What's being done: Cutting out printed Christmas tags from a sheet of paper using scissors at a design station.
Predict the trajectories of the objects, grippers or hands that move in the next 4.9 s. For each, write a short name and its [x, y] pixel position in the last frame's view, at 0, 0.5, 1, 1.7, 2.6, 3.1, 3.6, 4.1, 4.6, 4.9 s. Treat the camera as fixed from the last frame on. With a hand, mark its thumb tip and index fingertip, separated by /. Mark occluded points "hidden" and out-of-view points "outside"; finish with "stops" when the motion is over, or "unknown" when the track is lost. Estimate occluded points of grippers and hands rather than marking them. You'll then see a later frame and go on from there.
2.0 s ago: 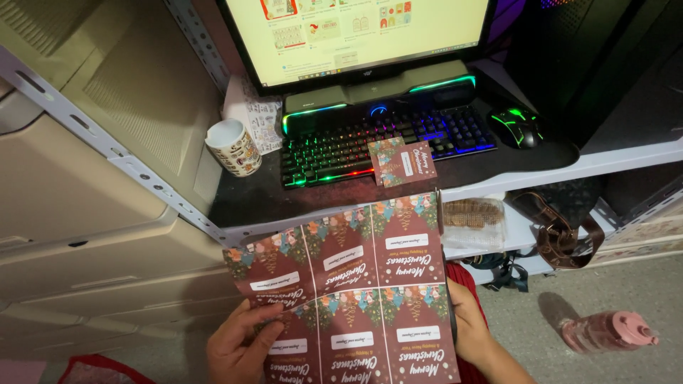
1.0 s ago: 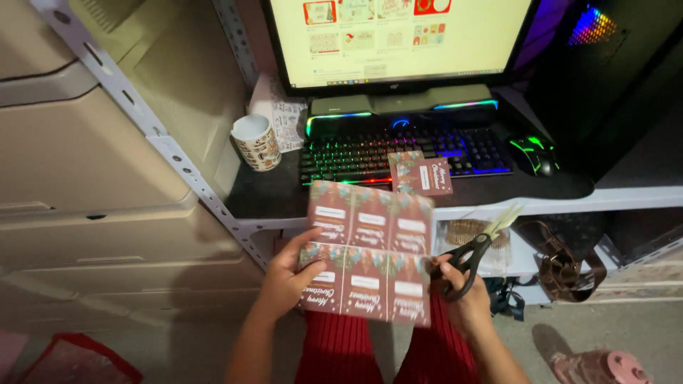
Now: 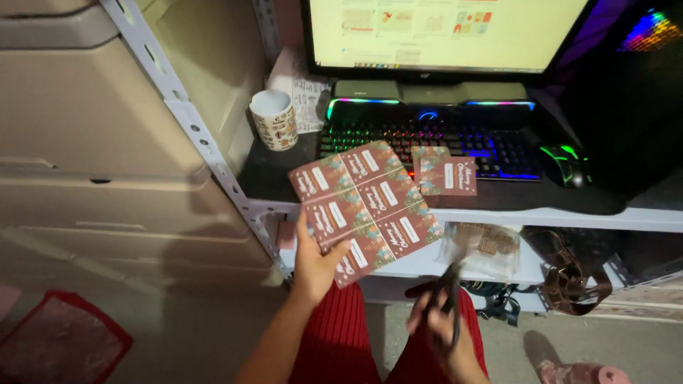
black-handled scissors: [451, 288] [409, 321] [407, 324] [405, 320] stops
left hand: [345, 243]/[305, 209] [344, 256]/[338, 223] stops
right hand: [429, 315]/[418, 308] [402, 352]/[398, 359] [403, 351]/[399, 359] [402, 347]/[398, 354] [402, 345]/[396, 354] [406, 345]/[397, 353] [405, 344]/[396, 354] [408, 346]/[398, 355] [409, 344]/[401, 361] [408, 344]/[403, 358]

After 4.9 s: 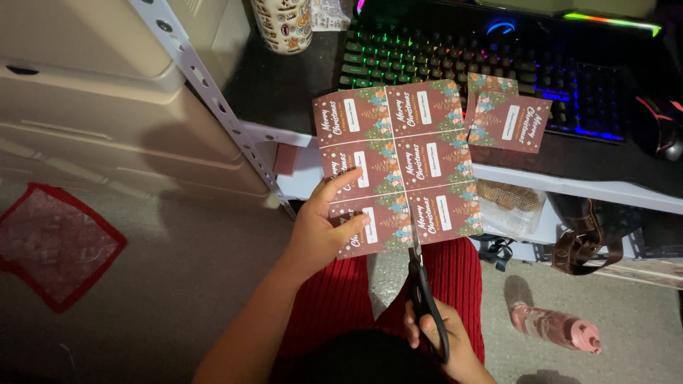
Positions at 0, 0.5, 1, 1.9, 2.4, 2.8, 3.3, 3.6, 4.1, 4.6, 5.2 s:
black-handled scissors: [420, 284] [420, 282] [421, 281] [422, 278] [422, 278] [422, 277] [423, 278] [425, 273] [426, 271] [428, 268] [429, 262]
maroon sheet of printed Christmas tags: [398, 167] [400, 167] [405, 173] [410, 179] [410, 191] [409, 192] [412, 194] [414, 199] [415, 202] [410, 205] [412, 211]
left hand: [363, 216]/[361, 173] [365, 215]/[363, 172] [372, 225]/[368, 178] [374, 232]/[373, 184] [370, 217]/[364, 169] [368, 219]/[365, 171] [370, 221]/[367, 173] [375, 227]/[372, 177] [376, 231]/[373, 181] [376, 234]/[375, 185] [381, 241]/[379, 193]
right hand: [422, 315]/[411, 322] [421, 311]/[412, 326] [419, 305]/[405, 318] [418, 303]/[406, 316] [413, 297]/[403, 310] [411, 297]/[402, 311] [411, 296]/[403, 310] [413, 290]/[405, 304] [413, 290]/[404, 300] [416, 287]/[405, 298] [427, 284]/[404, 296]

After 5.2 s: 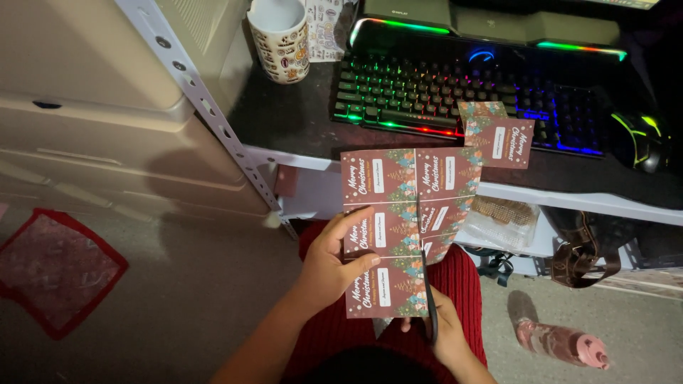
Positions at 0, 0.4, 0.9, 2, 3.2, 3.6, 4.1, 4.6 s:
black-handled scissors: [426, 276] [428, 270] [427, 268] [426, 263] [413, 321] stops
maroon sheet of printed Christmas tags: [406, 226] [404, 229] [401, 230] [396, 234] [359, 327] [354, 331] [343, 339] [344, 341]
left hand: [378, 256]/[374, 211] [380, 262]/[378, 213] [379, 261]/[377, 214] [375, 268]/[374, 220] [378, 297]/[410, 260] [375, 294]/[409, 259] stops
right hand: [424, 298]/[403, 311] [419, 295]/[405, 303] [418, 288]/[399, 277] [417, 283]/[402, 272] [425, 376]/[411, 375] [421, 372]/[411, 377] stops

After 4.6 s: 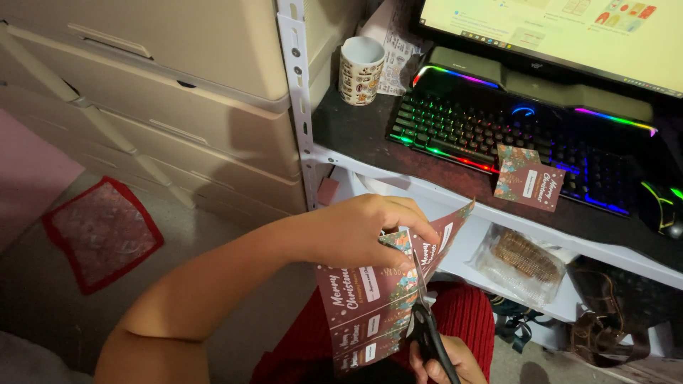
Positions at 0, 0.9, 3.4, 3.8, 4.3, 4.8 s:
black-handled scissors: [425, 319] [424, 318] [470, 300] [492, 264] [521, 258] [505, 285]
maroon sheet of printed Christmas tags: [375, 299] [377, 297] [406, 182] [392, 205] [404, 236] [384, 215]
left hand: [405, 265]/[436, 245] [406, 269]/[439, 251] [361, 158]/[340, 115] [356, 174]/[347, 144] [294, 234]/[339, 157] [392, 242]/[390, 258]
right hand: [428, 359]/[415, 370] [423, 354]/[416, 367] [450, 328]/[446, 330] [451, 278]/[456, 277] [460, 259]/[475, 261] [463, 310]/[452, 299]

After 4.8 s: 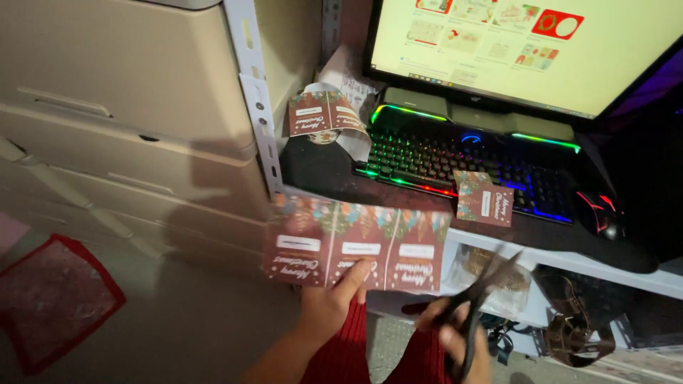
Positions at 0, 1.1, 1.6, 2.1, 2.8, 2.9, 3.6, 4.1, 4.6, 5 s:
black-handled scissors: [476, 299] [409, 327] [408, 325] stops
maroon sheet of printed Christmas tags: [357, 244] [363, 252] [361, 254] [361, 253] [361, 254] [360, 253] [359, 255] [358, 255] [357, 256] [360, 263]
left hand: [368, 270]/[367, 286] [385, 271]/[376, 253] [383, 270]/[368, 248] [385, 271]/[375, 254] [388, 273]/[382, 262] [386, 272]/[377, 257] [383, 274]/[364, 251] [381, 275]/[349, 239] [381, 276]/[346, 241] [386, 283]/[357, 249]
right hand: [441, 328]/[430, 319] [415, 378]/[387, 352] [412, 367]/[384, 372] [416, 369]/[399, 319] [417, 364]/[387, 374] [418, 362]/[387, 373] [419, 364]/[388, 377] [413, 366]/[389, 378] [408, 364]/[389, 381] [419, 365]/[393, 377]

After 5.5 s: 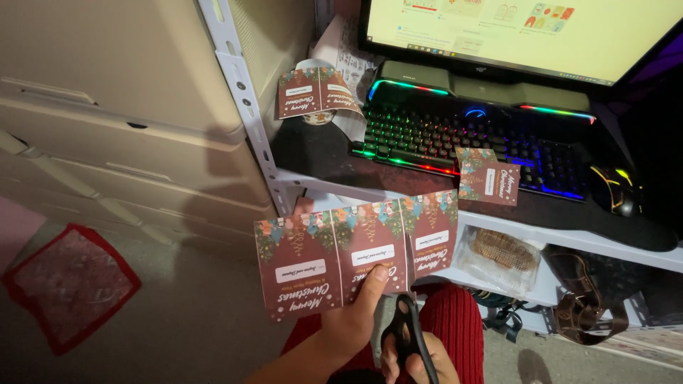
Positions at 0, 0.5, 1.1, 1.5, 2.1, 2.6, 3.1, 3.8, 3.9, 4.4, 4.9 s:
black-handled scissors: [407, 308] [405, 307] [404, 327] [405, 335] [415, 338] [415, 336] [414, 336] [417, 342] [417, 342] [418, 343] [454, 325]
maroon sheet of printed Christmas tags: [359, 253] [358, 252] [354, 277] [355, 287] [359, 297] [361, 297] [363, 297] [370, 305] [371, 305] [372, 307] [418, 237]
single maroon Christmas tag: hidden hidden hidden hidden hidden hidden hidden [427, 284] [428, 283] [431, 287] [471, 164]
left hand: [384, 272]/[356, 234] [382, 273]/[361, 234] [314, 238]/[367, 198] [365, 255]/[392, 247] [383, 291]/[409, 281] [383, 286]/[414, 278] [383, 284]/[414, 280] [389, 296]/[419, 286] [390, 296]/[420, 285] [390, 297]/[422, 289] [442, 196]/[465, 166]
right hand: [415, 357]/[388, 368] [411, 351]/[389, 366] [407, 368]/[397, 378] [407, 377]/[406, 383] outside [417, 379]/outside [408, 379]/outside [414, 379]/outside [412, 375]/outside [409, 371]/outside [446, 356]/[444, 357]

